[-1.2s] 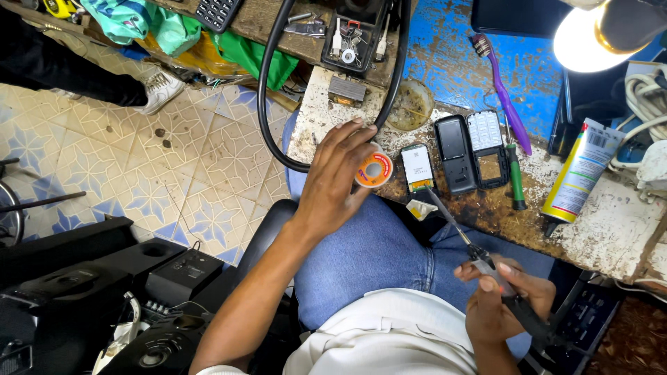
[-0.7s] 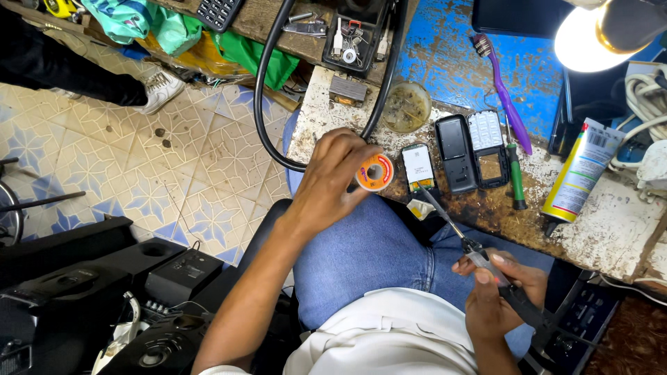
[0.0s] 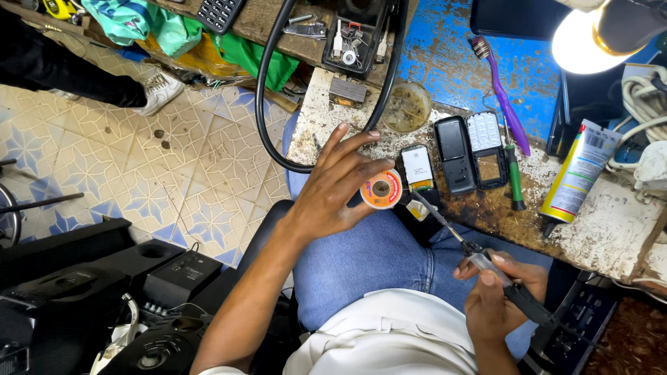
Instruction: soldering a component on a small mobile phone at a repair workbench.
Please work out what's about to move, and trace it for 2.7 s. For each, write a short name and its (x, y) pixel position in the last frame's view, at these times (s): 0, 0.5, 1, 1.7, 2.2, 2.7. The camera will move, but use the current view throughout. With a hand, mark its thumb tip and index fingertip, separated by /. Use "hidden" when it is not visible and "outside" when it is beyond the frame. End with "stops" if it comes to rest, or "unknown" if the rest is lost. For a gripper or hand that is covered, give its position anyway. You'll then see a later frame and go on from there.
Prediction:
orange solder wire spool: (381, 189) (381, 188) (381, 190) (378, 171) stops
soldering iron with black and gray handle: (486, 266) (482, 265) (481, 264) (492, 261) (526, 270) hidden
left hand: (386, 191)/(392, 164) (387, 194)/(392, 165) (386, 193)/(392, 165) (382, 183)/(385, 149) (412, 219)/(396, 205) (419, 237)/(390, 229)
right hand: (487, 273)/(502, 262) (486, 273)/(501, 263) (484, 272)/(498, 263) (497, 265)/(509, 258) (532, 277)/(550, 268) outside

